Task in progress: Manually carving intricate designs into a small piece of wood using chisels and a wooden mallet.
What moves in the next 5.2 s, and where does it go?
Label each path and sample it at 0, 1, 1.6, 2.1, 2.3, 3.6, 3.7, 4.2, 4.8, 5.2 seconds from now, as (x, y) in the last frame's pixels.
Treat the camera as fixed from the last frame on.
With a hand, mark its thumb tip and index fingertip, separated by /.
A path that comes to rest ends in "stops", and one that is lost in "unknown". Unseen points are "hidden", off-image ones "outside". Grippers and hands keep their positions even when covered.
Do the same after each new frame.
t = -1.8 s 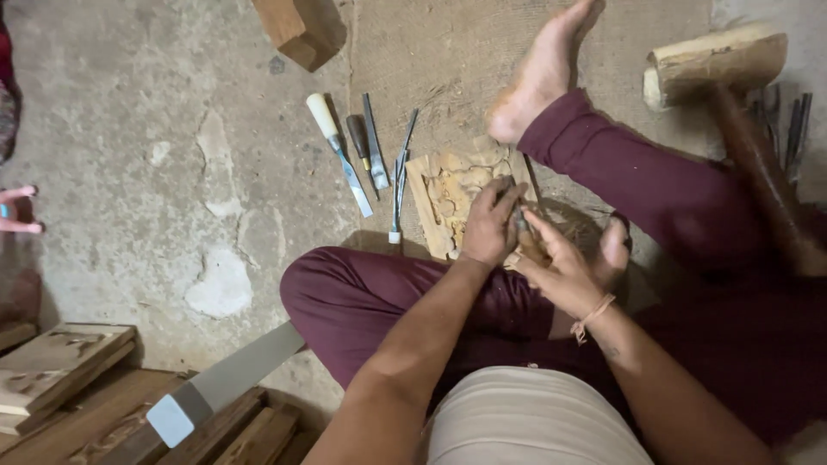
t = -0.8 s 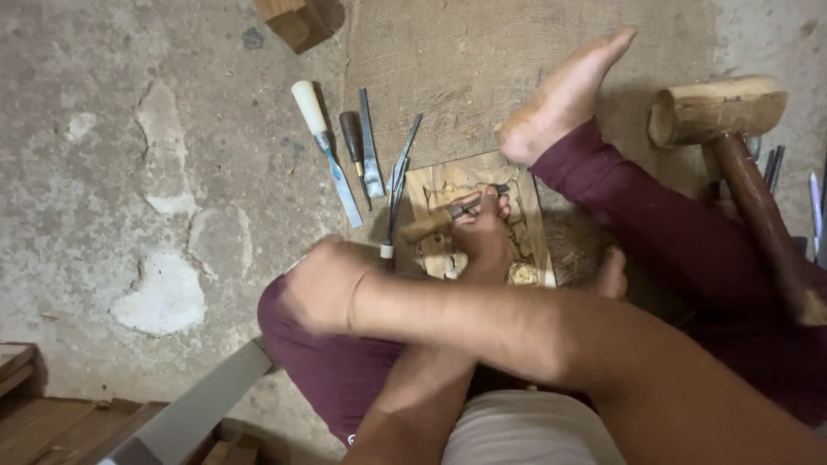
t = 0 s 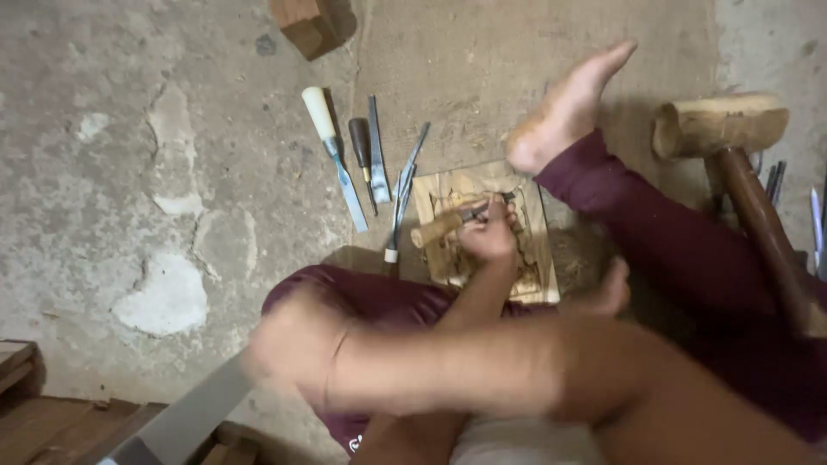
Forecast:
chisel with light brown wooden handle: (456, 220) (462, 190) (462, 194) (461, 195) (467, 194) (384, 135) stops
thin all-steel carving chisel: (404, 189) (404, 189) (404, 189) (404, 189) (404, 189) (404, 189) (404, 189) (385, 186) (469, 196) (474, 202)
left hand: (496, 195)/(487, 195) (507, 187)/(506, 202) (506, 196)/(508, 199) (507, 199)/(508, 204) (510, 207)/(506, 205) (376, 211)/(373, 203) (388, 223)/(381, 215) (388, 215)/(385, 210) (491, 201)/(495, 195) (495, 199)/(493, 198)
right hand: (352, 295)/(362, 283) (367, 236)/(373, 234) (321, 306)/(323, 289) (286, 291)/(293, 287) (261, 322)/(270, 311) (718, 259)/(724, 237) (734, 247)/(732, 227) (703, 241)/(723, 203) (703, 223)/(736, 168) (701, 217)/(729, 158)

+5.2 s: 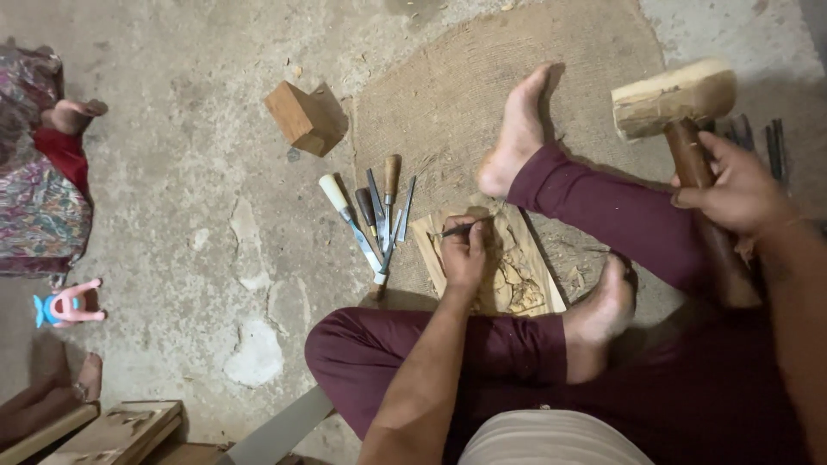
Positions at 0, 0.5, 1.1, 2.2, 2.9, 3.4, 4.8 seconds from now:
large wooden mallet: (684, 133) (576, 191) (523, 223) (560, 204) (535, 202) (566, 199) (485, 203)
left hand: (476, 224)/(474, 223) (481, 228)/(485, 229) (506, 209)/(489, 186) (494, 229)/(497, 211) (504, 207)/(508, 196) (491, 218)/(491, 211) (516, 224)/(521, 232)
right hand: (677, 199)/(691, 139) (597, 278)/(613, 220) (575, 296)/(546, 236) (586, 284)/(578, 252) (582, 273)/(559, 226) (611, 284)/(605, 206) (573, 266)/(517, 215)

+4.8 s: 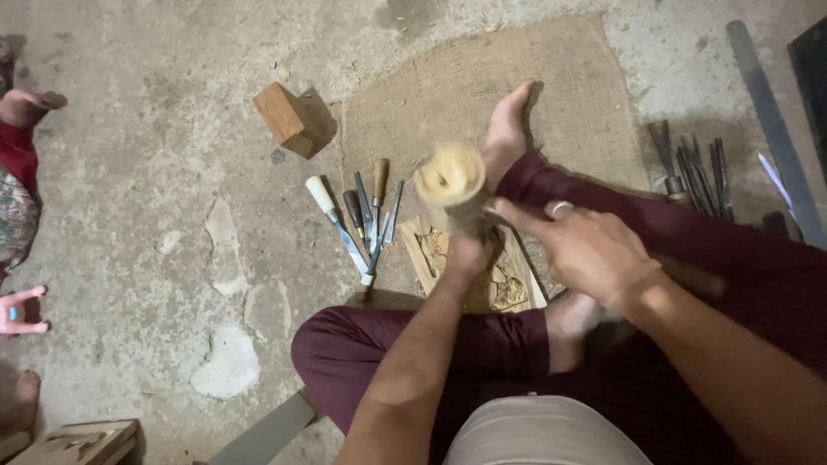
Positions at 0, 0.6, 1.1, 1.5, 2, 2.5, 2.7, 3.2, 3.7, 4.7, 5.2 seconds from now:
chisel with light brown wooden handle: (377, 196) (377, 196) (377, 196) (377, 196) (377, 196) (377, 196) (377, 196) (377, 196) (378, 187) (501, 281) (492, 274)
large wooden mallet: (470, 196) (474, 202) (490, 200) (623, 153) (600, 163) (620, 157) stops
thin all-steel carving chisel: hidden hidden hidden (383, 258) (369, 244) (385, 259) stops
gouge with white-collared handle: (370, 271) (370, 271) (370, 271) (370, 271) (372, 260) (374, 250) (375, 245) (452, 287) (419, 273) (367, 250) (367, 250)
left hand: (496, 223)/(500, 231) (487, 222)/(492, 224) (483, 228)/(490, 224) (393, 249)/(396, 247) (380, 253)/(376, 255) (379, 262)/(372, 264) (390, 272)/(382, 268) (460, 291)/(455, 282) (373, 227)/(368, 216) (482, 263)/(479, 236) (479, 261)/(473, 234)
right hand: (551, 254)/(500, 207) (552, 253)/(499, 205) (549, 257)/(510, 202) (610, 207)/(619, 159) (627, 275)/(633, 225) (513, 363)/(491, 327) (517, 363)/(496, 326) (455, 328)/(449, 282) (493, 305)/(489, 291) (490, 306)/(491, 262) (475, 310)/(488, 251)

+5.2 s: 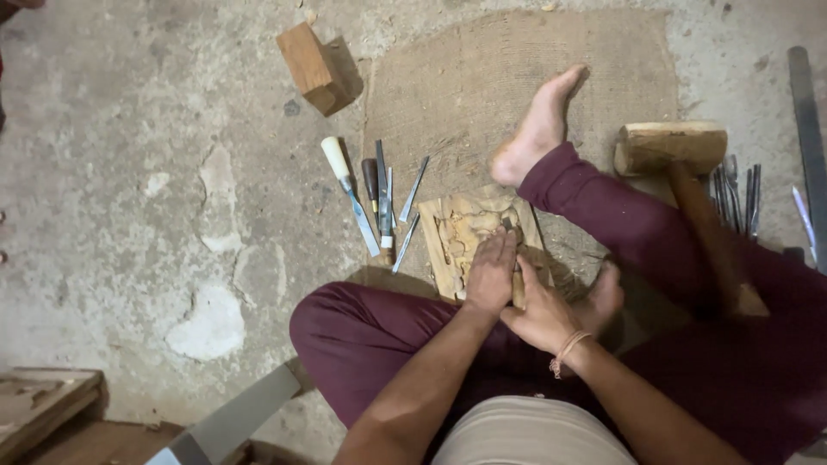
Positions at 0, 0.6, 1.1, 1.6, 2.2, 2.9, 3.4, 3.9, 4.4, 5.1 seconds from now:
chisel with light brown wooden handle: (517, 274) (511, 260) (511, 255) (510, 255) (511, 272) (515, 261) (518, 261) (520, 261) (517, 260) (515, 270)
left hand: (510, 259)/(509, 230) (512, 248)/(506, 220) (523, 247)/(509, 220) (521, 247)/(508, 220) (522, 254)/(508, 224) (518, 251)/(507, 222) (511, 247)/(510, 219) (509, 247)/(509, 216) (508, 246)/(504, 214) (505, 255)/(500, 220)
right hand: (507, 310)/(526, 251) (502, 295)/(520, 238) (504, 291)/(520, 240) (502, 295)/(521, 241) (502, 295)/(520, 247) (507, 293)/(523, 238) (510, 294)/(529, 244) (511, 292)/(523, 242) (507, 289)/(520, 239) (507, 300)/(519, 250)

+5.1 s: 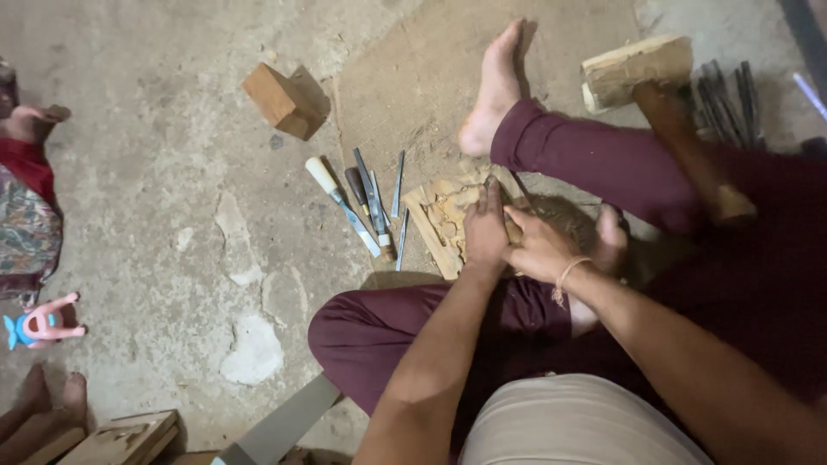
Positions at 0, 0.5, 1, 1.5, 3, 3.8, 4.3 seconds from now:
left hand: (504, 214)/(489, 181) (502, 210)/(489, 180) (514, 191)/(486, 167) (505, 202)/(491, 175) (515, 216)/(497, 192) (518, 206)/(494, 184) (514, 209)/(504, 195)
right hand: (510, 256)/(512, 204) (506, 248)/(511, 202) (505, 239)/(507, 192) (506, 238)/(508, 185) (500, 261)/(505, 221) (499, 249)/(505, 199) (501, 256)/(505, 209)

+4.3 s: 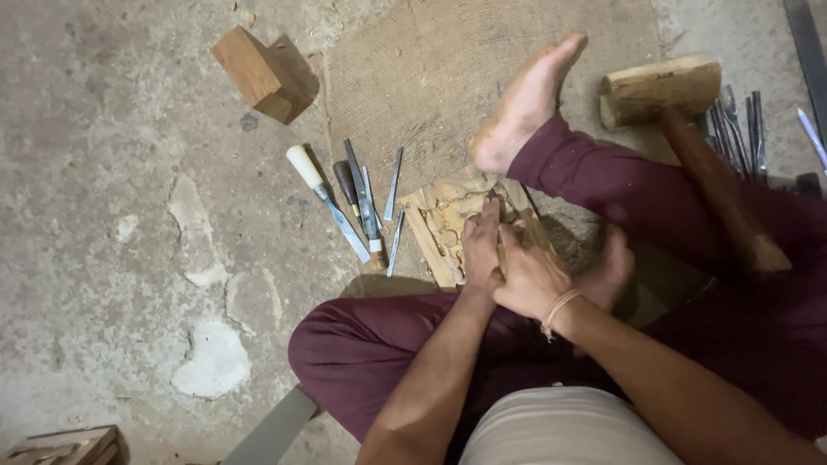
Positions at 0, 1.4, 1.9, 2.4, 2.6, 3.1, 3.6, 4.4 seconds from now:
chisel with light brown wooden handle: (500, 245) (529, 236) (528, 235) (529, 235) (528, 232) (528, 221) stops
left hand: (515, 222)/(504, 205) (530, 241)/(522, 199) (524, 239)/(518, 200) (526, 239)/(518, 202) (526, 235)/(518, 196) (529, 228)/(519, 193) (526, 225)/(516, 191) (522, 229)/(514, 192)
right hand: (502, 273)/(509, 223) (527, 258)/(525, 226) (529, 254)/(525, 221) (529, 254)/(525, 223) (527, 248)/(522, 217) (532, 245)/(524, 214) (525, 242)/(521, 211) (525, 239)/(519, 211)

